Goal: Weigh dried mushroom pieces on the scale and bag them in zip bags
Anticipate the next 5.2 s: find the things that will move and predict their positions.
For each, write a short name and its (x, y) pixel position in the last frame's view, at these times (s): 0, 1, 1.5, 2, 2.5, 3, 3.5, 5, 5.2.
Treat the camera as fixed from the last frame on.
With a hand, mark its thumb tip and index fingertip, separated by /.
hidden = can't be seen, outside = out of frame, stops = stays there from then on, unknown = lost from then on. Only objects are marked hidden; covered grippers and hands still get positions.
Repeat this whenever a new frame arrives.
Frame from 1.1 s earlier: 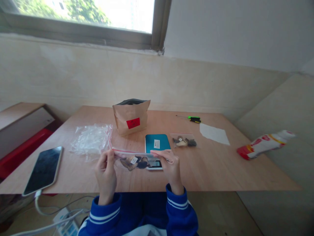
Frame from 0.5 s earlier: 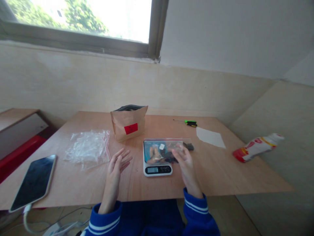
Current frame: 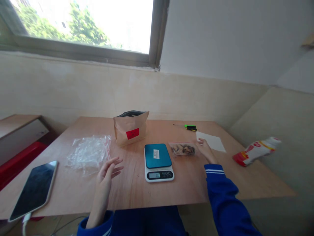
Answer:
brown paper pouch with red label: (131, 128) (131, 137) (132, 143) (135, 142) (134, 142) (134, 143) (138, 143) (136, 144) (134, 144)
left hand: (115, 163)/(118, 161) (137, 148)/(142, 144) (140, 160)/(147, 155) (132, 152)/(126, 138) (133, 146)/(134, 146) (134, 146)/(133, 147) (128, 143)/(129, 144) (135, 146)/(135, 147) (133, 145)/(134, 146)
right hand: (192, 139)/(195, 140) (144, 134)/(135, 137) unknown

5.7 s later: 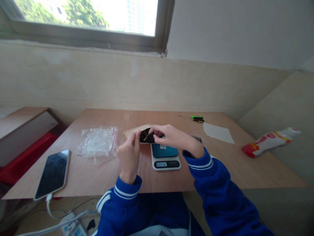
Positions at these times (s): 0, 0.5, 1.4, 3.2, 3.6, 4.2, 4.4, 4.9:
brown paper pouch with red label: (141, 134) (146, 133) (144, 132) (141, 133) (144, 133) (140, 133) (142, 134) (144, 128)
left hand: (138, 134)/(139, 133) (137, 133)/(138, 133) (133, 128)/(134, 130) (137, 132)/(137, 132) (141, 135)/(141, 135) (137, 134)/(137, 134) (135, 132)/(136, 133) (130, 120)/(130, 124)
right hand: (154, 137)/(149, 137) (170, 131)/(165, 130) (165, 153)/(160, 150) (147, 135)/(145, 136) (132, 132)/(133, 130) (147, 140)/(143, 142) (157, 136)/(150, 135) (168, 137)/(168, 135)

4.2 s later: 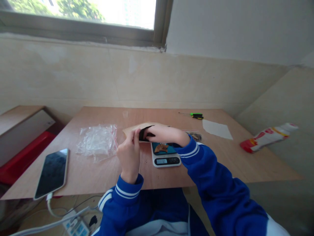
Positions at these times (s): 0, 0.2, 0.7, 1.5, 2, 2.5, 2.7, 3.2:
left hand: (137, 132)/(137, 131) (135, 130)/(136, 130) (129, 118)/(130, 122) (132, 122)/(132, 125) (137, 128)/(137, 128) (137, 129)/(136, 129) (137, 130)/(137, 130) (135, 130)/(135, 131)
right hand: (147, 137)/(143, 140) (157, 133)/(151, 132) (168, 134)/(167, 133) (150, 128)/(142, 130) unknown

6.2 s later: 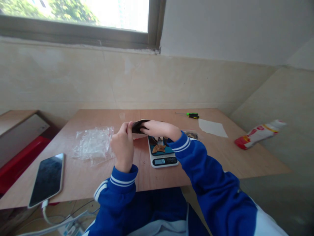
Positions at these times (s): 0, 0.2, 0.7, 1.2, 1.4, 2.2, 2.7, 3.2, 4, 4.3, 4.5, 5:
brown paper pouch with red label: (139, 128) (136, 122) (137, 118) stops
clear zip bag with red seal: hidden hidden hidden hidden (98, 142) (136, 142) (130, 146) (137, 149) stops
long tan mushroom piece: (158, 149) (158, 149) (158, 149) (158, 149) (158, 149) (158, 149) (158, 149) (169, 144) (142, 152) (142, 152) (144, 152) (140, 153)
dark round mushroom piece: hidden (168, 143) (168, 143) (168, 143) (168, 143) (168, 143) hidden hidden (169, 143) (168, 142) (154, 137) hidden
left hand: (131, 123)/(130, 125) (119, 107)/(119, 112) (107, 103)/(114, 102) (118, 139)/(113, 135) (116, 147)/(110, 143) (148, 153)/(146, 160) (131, 149)/(129, 157) (137, 147)/(134, 154) (137, 146)/(134, 155) (139, 146)/(134, 155) (140, 145)/(135, 154) (135, 146)/(132, 155)
right hand: (142, 128)/(138, 130) (159, 124)/(150, 125) (191, 157)/(184, 156) (188, 159)/(181, 158) (188, 159)/(181, 158) (152, 147)/(152, 146) (160, 147)/(163, 139) (166, 146)/(166, 142) (167, 144)/(166, 138) (167, 142)/(167, 140) (159, 142)/(158, 138) (153, 144)/(152, 137)

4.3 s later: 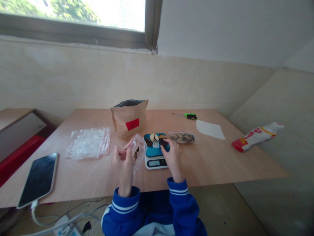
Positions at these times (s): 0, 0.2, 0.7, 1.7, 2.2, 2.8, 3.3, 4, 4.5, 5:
clear zip bag with red seal: (134, 150) (135, 150) (133, 151) (127, 150) (123, 150) (131, 150) (135, 154) (142, 166) (154, 161) (152, 161)
pale round mushroom piece: (153, 138) (153, 138) (153, 138) (153, 138) (139, 142) (129, 155) (135, 157) (141, 169) (154, 162) (154, 161)
dark round mushroom piece: (163, 143) (149, 138) hidden hidden hidden hidden hidden hidden hidden hidden
small brown mushroom piece: (162, 137) (162, 137) (162, 137) (162, 137) (162, 137) (162, 137) (149, 134) hidden hidden hidden
left hand: (132, 147)/(126, 156) (133, 147)/(128, 155) (128, 147)/(124, 156) (121, 146)/(117, 156) (117, 147)/(113, 156) (124, 146)/(119, 155) (129, 147)/(123, 156) (141, 151)/(135, 158) (146, 157)/(148, 151) (144, 156)/(142, 155)
right hand: (163, 144)/(163, 141) (152, 143)/(152, 139) (149, 145)/(148, 138) (144, 141)/(140, 136) (137, 145)/(140, 138) (162, 139)/(161, 133) (151, 139)/(150, 131) (155, 146)/(154, 151) (176, 142)/(173, 151) (163, 150)/(168, 157)

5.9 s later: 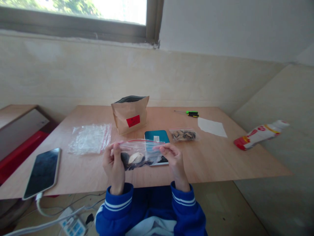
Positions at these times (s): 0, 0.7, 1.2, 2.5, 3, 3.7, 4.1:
clear zip bag with red seal: (140, 154) (142, 154) (145, 151) (145, 153) stops
pale round mushroom piece: (136, 158) (141, 159) (144, 154) stops
left hand: (116, 145)/(121, 145) (120, 144)/(126, 149) (126, 143)/(128, 145) (126, 143)/(126, 146) (130, 145)/(132, 147) (128, 144)/(129, 148) (133, 147)/(132, 147)
right hand: (160, 147)/(157, 149) (164, 140)/(162, 137) (168, 140)/(165, 141) (163, 143)/(161, 144) (168, 142)/(162, 144) (166, 144)/(161, 146) (161, 145)/(159, 145)

